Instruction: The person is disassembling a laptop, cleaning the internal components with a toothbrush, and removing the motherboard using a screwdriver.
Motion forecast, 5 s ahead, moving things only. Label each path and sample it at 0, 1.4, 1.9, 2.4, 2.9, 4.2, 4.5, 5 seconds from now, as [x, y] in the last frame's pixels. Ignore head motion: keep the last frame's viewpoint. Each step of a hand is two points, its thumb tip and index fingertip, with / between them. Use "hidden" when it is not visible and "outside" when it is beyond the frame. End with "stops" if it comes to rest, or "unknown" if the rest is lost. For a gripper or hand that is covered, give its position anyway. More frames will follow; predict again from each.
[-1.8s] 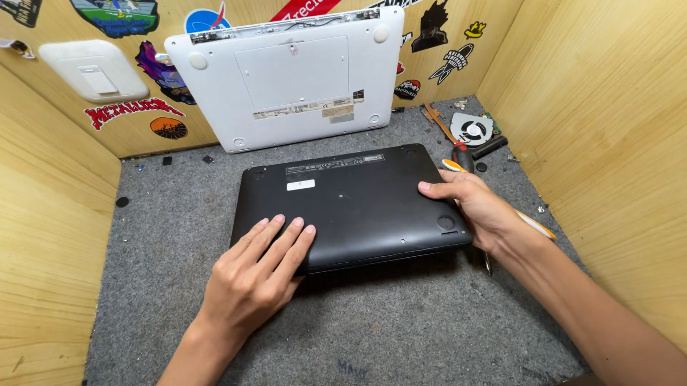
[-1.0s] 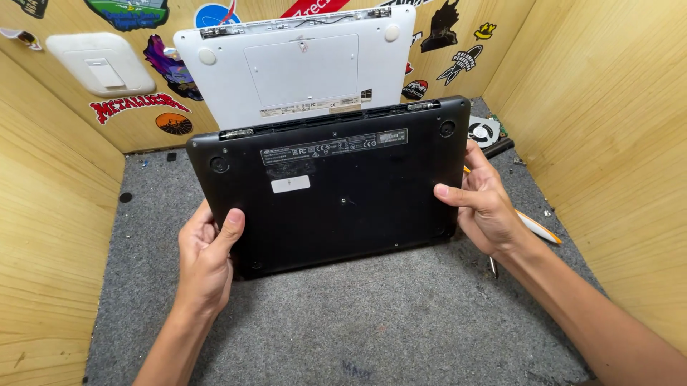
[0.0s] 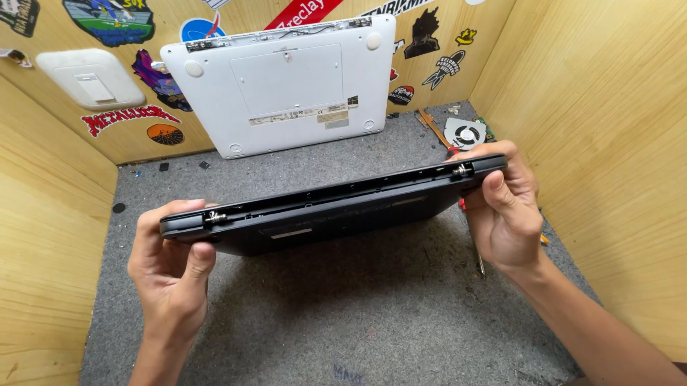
black ASUS laptop: [338, 210] [335, 182] [332, 176] [316, 192] [320, 186] [352, 224] [387, 232] [233, 247]
left hand: [205, 247]/[193, 208] [234, 227]/[227, 222] [261, 241]/[247, 220] [226, 218]/[229, 197] [236, 229]/[217, 199] [241, 253]/[248, 243] [280, 291]/[302, 272] [226, 344]/[207, 364]
right hand: [496, 175]/[473, 161] [423, 179]/[418, 163] [425, 163]/[411, 146] [397, 237]/[385, 164] [405, 224]/[407, 165] [429, 178]/[414, 163] [453, 164]/[456, 133] [461, 158]/[463, 135]

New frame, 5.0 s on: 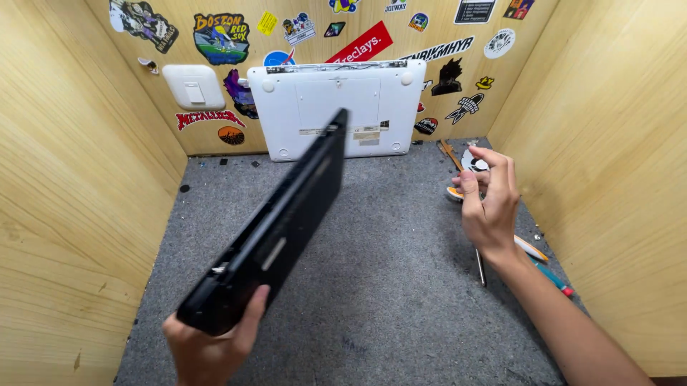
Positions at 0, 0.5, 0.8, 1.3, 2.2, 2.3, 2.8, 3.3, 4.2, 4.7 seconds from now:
black ASUS laptop: [274, 225] [142, 218] [144, 201] [141, 196] [173, 193] stops
white laptop body: [343, 105] [343, 105] [343, 105] [343, 105] [334, 109] [338, 110] [344, 133] [333, 216] [350, 236] [350, 226]
white laptop bottom cover: [343, 103] [343, 103] [343, 103] [343, 103] [334, 110] [339, 111] [344, 134] [333, 216] [351, 230] [352, 220]
white and orange toothbrush: [522, 243] [522, 243] [522, 243] [522, 243] [522, 243] [522, 243] [522, 243] [485, 209] [492, 180] [495, 191]
left hand: [263, 289]/[246, 303] [143, 256]/[123, 261] [139, 229]/[125, 239] [156, 243]/[130, 277] [298, 140]/[256, 136] [299, 138]/[268, 135] [305, 144]/[298, 156] [279, 206]/[275, 219] [379, 307]/[382, 254] [382, 277]/[370, 242]
right hand: [468, 171]/[471, 153] [456, 183]/[455, 175] [446, 186]/[444, 184] [425, 200]/[426, 196] [410, 217]/[411, 209] [410, 216]/[411, 208] [414, 212]/[414, 206] [503, 184]/[484, 179] [491, 189]/[502, 173] [480, 194]/[470, 187]

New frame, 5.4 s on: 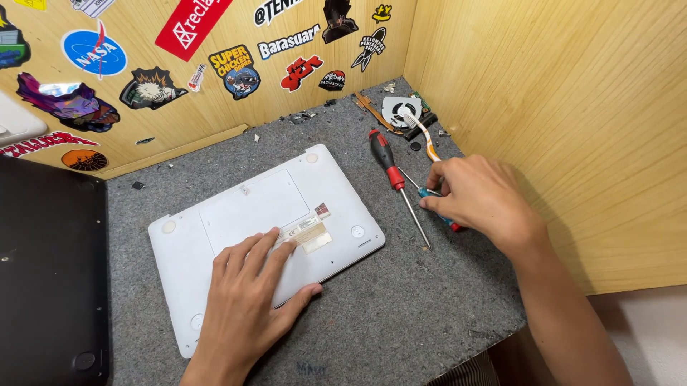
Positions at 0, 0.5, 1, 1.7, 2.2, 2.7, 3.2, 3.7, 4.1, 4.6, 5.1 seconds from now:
white laptop bottom cover: [264, 234] [266, 233] [272, 245] [265, 245] [264, 240] [257, 236] [246, 231] [211, 129] [205, 119] [198, 118] [198, 118]
small teal screwdriver: [429, 196] [385, 231] [357, 283] [334, 285] [334, 283] [335, 281] [319, 302] [317, 303] [317, 301] [321, 305] [410, 204]
left hand: [317, 288]/[292, 245] [267, 264]/[250, 232] [229, 244]/[203, 216] [241, 242]/[202, 203] [234, 243]/[201, 206] [278, 314]/[273, 264] [254, 284]/[244, 269] [154, 93]/[137, 117] [164, 79]/[151, 61] [230, 140]/[188, 104] [297, 210]/[280, 183]
right hand: [425, 204]/[434, 192] [378, 239]/[366, 221] [356, 287]/[352, 282] [358, 307]/[347, 287] [328, 282]/[330, 275] [341, 288]/[343, 288] [313, 305]/[318, 303] [311, 309]/[310, 297] [313, 309]/[315, 299] [315, 313]/[314, 301] [414, 214]/[402, 193]

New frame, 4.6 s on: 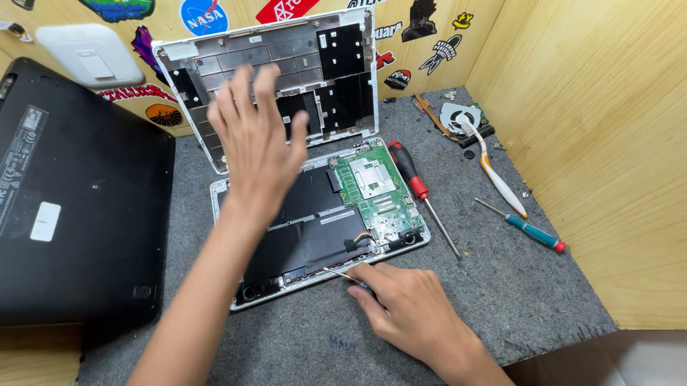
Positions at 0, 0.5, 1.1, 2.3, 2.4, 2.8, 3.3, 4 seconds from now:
small teal screwdriver: [361, 284] [462, 203] hidden hidden hidden hidden hidden [481, 195]
large red and black screwdriver: [418, 187] [418, 187] [418, 187] [433, 156] [429, 159] [423, 166] [423, 166] [387, 197]
left hand: [301, 114]/[274, 74] [346, 192]/[333, 164] [365, 239]/[360, 226] [364, 258]/[363, 236] [364, 259]/[364, 235] [366, 256]/[366, 237] [370, 252]/[369, 237] [383, 226]/[393, 221]
right hand: [353, 291]/[354, 280] [464, 213]/[454, 192] [420, 168]/[428, 159] [415, 156]/[443, 109] [410, 162]/[438, 112] [405, 172]/[433, 119] [406, 171]/[434, 121] [376, 227]/[371, 194]

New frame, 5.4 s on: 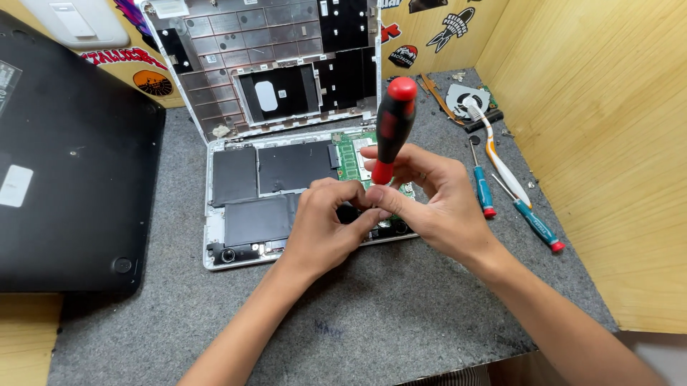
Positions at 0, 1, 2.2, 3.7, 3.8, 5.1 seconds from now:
large red and black screwdriver: [386, 159] [456, 128] [440, 138] [551, 91] [555, 91] [454, 141]
left hand: [388, 212]/[372, 214] [368, 227]/[369, 224] [370, 229]/[364, 225] [455, 252]/[459, 251] [481, 234]/[481, 234] [370, 208]/[367, 197]
right hand: [365, 194]/[364, 155] [436, 144]/[441, 124] [422, 149]/[443, 133] [530, 105]/[551, 98] [536, 103]/[554, 94] [434, 153]/[447, 132]

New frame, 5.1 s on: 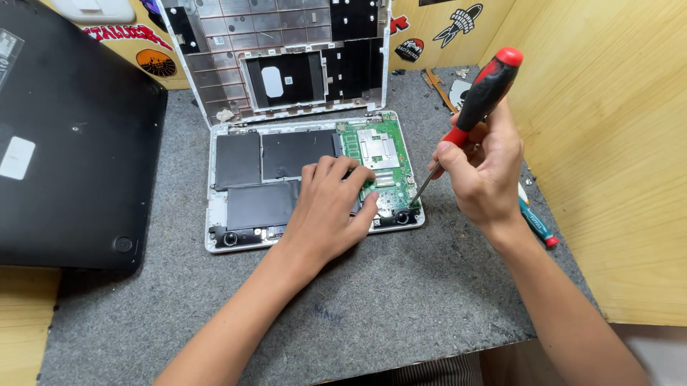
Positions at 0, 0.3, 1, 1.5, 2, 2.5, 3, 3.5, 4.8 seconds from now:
large red and black screwdriver: [462, 131] [455, 136] [453, 144] [441, 149] [449, 157] [453, 153] [453, 148] [432, 146] [522, 117]
left hand: [373, 196]/[370, 185] [325, 165]/[319, 162] [330, 180]/[325, 183] [329, 183]/[324, 181] [428, 199]/[437, 199] [431, 200]/[431, 198] [443, 207]/[421, 199] [433, 194]/[406, 199] [426, 210]/[430, 205]
right hand: [441, 141]/[455, 122] [438, 147]/[450, 126] [435, 168]/[446, 147] [436, 167]/[419, 154] [436, 177]/[429, 165] [449, 170]/[443, 121] [433, 171]/[427, 160] [428, 175]/[431, 148] [495, 112]/[488, 97]

